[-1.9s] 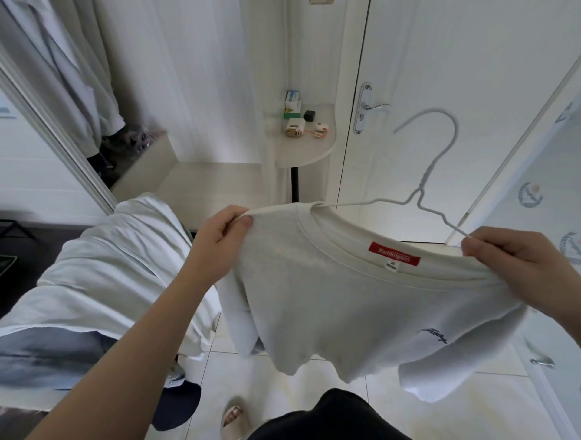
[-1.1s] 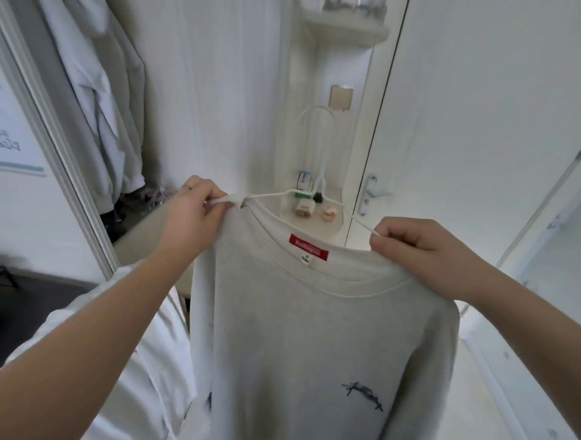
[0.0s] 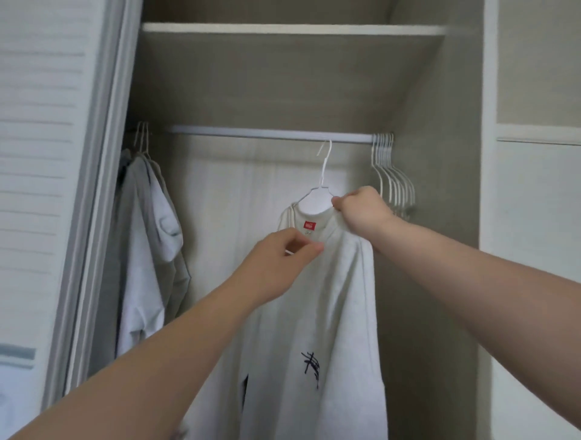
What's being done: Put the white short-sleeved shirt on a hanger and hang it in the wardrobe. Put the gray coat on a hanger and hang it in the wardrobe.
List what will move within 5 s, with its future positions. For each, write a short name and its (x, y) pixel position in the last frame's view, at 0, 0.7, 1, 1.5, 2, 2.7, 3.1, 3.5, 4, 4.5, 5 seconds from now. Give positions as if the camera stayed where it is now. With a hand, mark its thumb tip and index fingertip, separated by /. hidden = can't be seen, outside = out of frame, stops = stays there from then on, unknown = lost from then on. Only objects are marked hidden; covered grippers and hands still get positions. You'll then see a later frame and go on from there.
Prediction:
white short-sleeved shirt: (318, 331) (268, 268) (266, 261) (239, 278) (210, 288) (133, 290) (125, 296) (151, 322) (151, 322) hidden hidden
white wire hanger: (321, 189) (288, 151) (277, 156) (268, 168) (240, 166) (165, 165) (167, 169) (182, 177) hidden hidden hidden
left hand: (319, 242)/(313, 252) (265, 225)/(268, 217) (261, 226)/(262, 221) (238, 231)/(237, 229) (184, 244)/(188, 235) (135, 242)/(138, 231) (135, 250)/(136, 233) (127, 282)/(124, 249) unknown
right hand: (336, 200)/(344, 212) (294, 154)/(292, 156) (284, 162)/(285, 167) (256, 176)/(263, 183) (223, 185)/(225, 196) (153, 185)/(152, 190) (153, 189)/(157, 182) (146, 218)/(152, 189) outside unknown

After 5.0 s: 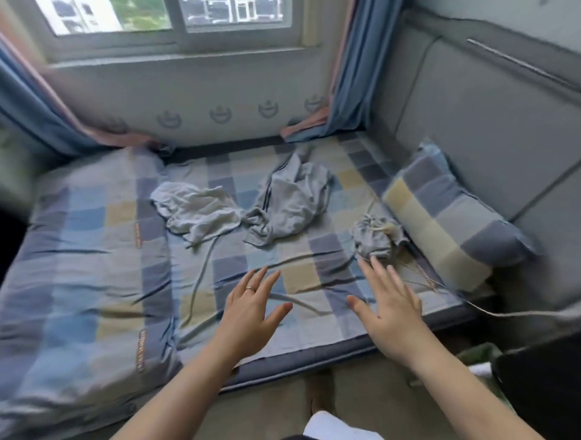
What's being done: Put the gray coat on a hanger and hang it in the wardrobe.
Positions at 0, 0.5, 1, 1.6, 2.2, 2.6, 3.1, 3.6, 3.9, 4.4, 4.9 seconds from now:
gray zip-up coat: (289, 198) (289, 198) (289, 198) (286, 204) (267, 232) (236, 255) (217, 258) (242, 242) (270, 237) (314, 239) (318, 236)
left hand: (289, 301)/(277, 268) (260, 264)/(250, 252) (271, 265)/(270, 254) (283, 230)/(285, 231) (230, 265)/(231, 271) (229, 278)/(221, 279) (222, 278)/(221, 264) (219, 210)/(227, 215) (235, 194)/(242, 194) (313, 200)/(306, 191) (276, 170)/(293, 162)
right hand: (348, 293)/(360, 255) (306, 239)/(305, 221) (292, 244)/(293, 231) (299, 231)/(300, 218) (276, 250)/(274, 249) (240, 250)/(241, 255) (232, 235)/(226, 232) (244, 225)/(254, 216) (287, 223)/(282, 223) (300, 166)/(302, 169) (331, 210)/(333, 212)

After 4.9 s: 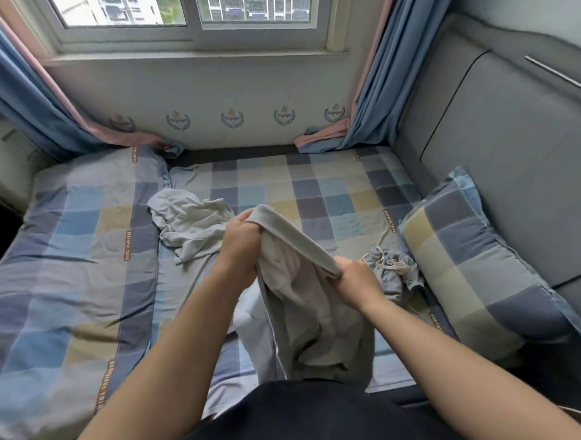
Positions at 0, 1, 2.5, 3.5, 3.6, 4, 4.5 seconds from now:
gray zip-up coat: (309, 304) (296, 294) (347, 287) (308, 312) (312, 307) (314, 324) (312, 338)
left hand: (257, 226)/(279, 221) (293, 258)/(289, 268) (347, 276)/(334, 274) (264, 267)/(274, 275) (283, 295)/(286, 309) (284, 257)/(292, 291) (297, 286)/(302, 286)
right hand: (329, 273)/(332, 274) (318, 202)/(312, 201) (328, 174)/(318, 192) (372, 268)/(362, 264) (374, 252)/(363, 248) (338, 293)/(322, 289) (347, 333)/(332, 336)

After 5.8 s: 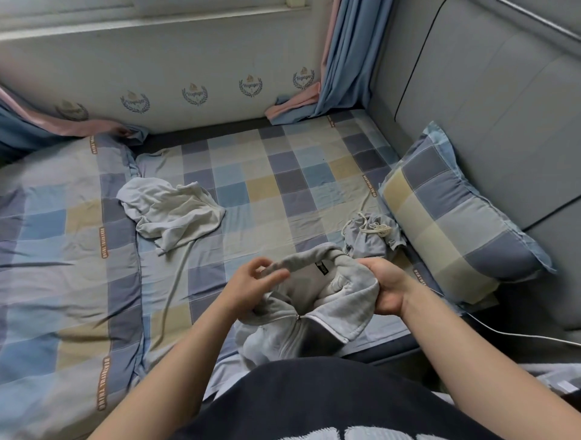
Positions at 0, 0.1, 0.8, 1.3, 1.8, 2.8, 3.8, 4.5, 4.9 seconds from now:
gray zip-up coat: (307, 307) (309, 306) (296, 306) (290, 307) (269, 337) outside hidden hidden hidden
left hand: (284, 267)/(278, 274) (284, 272)/(279, 281) (268, 259)/(281, 271) (267, 285)/(261, 281) (235, 312)/(248, 306) outside unknown
right hand: (339, 267)/(334, 278) (344, 263)/(336, 272) (324, 278)/(336, 284) (336, 291)/(328, 283) (322, 343)/(311, 330) unknown

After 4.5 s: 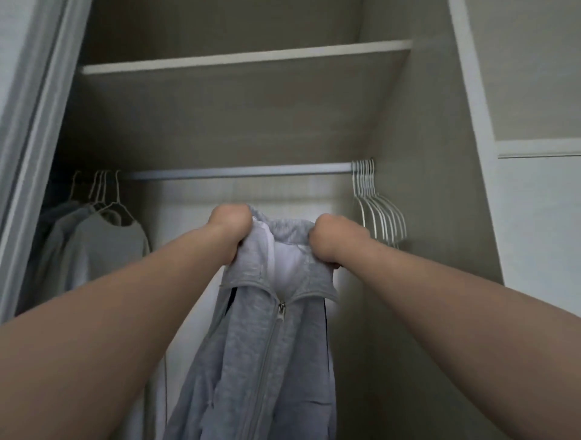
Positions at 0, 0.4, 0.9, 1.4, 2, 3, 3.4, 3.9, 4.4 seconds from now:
gray zip-up coat: (272, 336) (285, 319) (288, 320) (269, 334) outside hidden hidden hidden hidden
white wire hanger: (356, 200) (356, 200) (343, 196) (322, 173) hidden hidden hidden hidden hidden
left hand: (244, 216)/(253, 219) (262, 222)/(269, 223) (267, 223)/(277, 224) (258, 178)/(266, 186) (328, 146)/(341, 162) unknown
right hand: (322, 240)/(323, 242) (360, 194)/(361, 182) (371, 185)/(368, 180) (374, 171)/(369, 177) outside unknown

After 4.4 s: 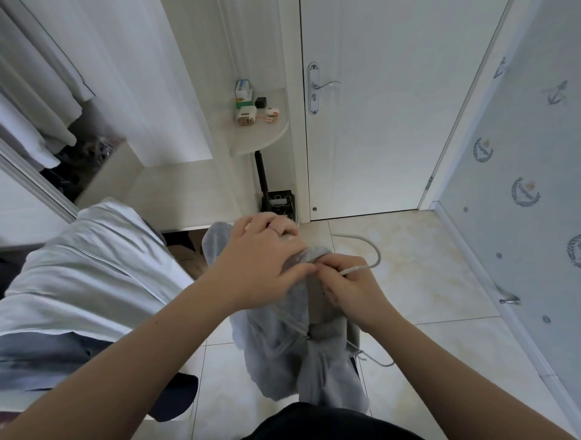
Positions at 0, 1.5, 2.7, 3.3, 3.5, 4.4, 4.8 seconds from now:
gray zip-up coat: (290, 331) (270, 338) (262, 305) (254, 309) (263, 313) (296, 311) (307, 323)
white wire hanger: (347, 277) (253, 261) (212, 240) (218, 242) (245, 244) (276, 226) (288, 266)
left hand: (315, 262)/(300, 259) (225, 274)/(231, 286) (191, 258)/(193, 280) (200, 247)/(198, 268) (231, 245)/(233, 263) (246, 243)/(225, 231) (216, 207)/(235, 206)
right hand: (317, 266)/(306, 277) (351, 290)/(346, 282) (366, 215)/(361, 211) (357, 225)/(353, 223) (347, 232)/(340, 229) (280, 224)/(291, 238) (290, 261)/(306, 279)

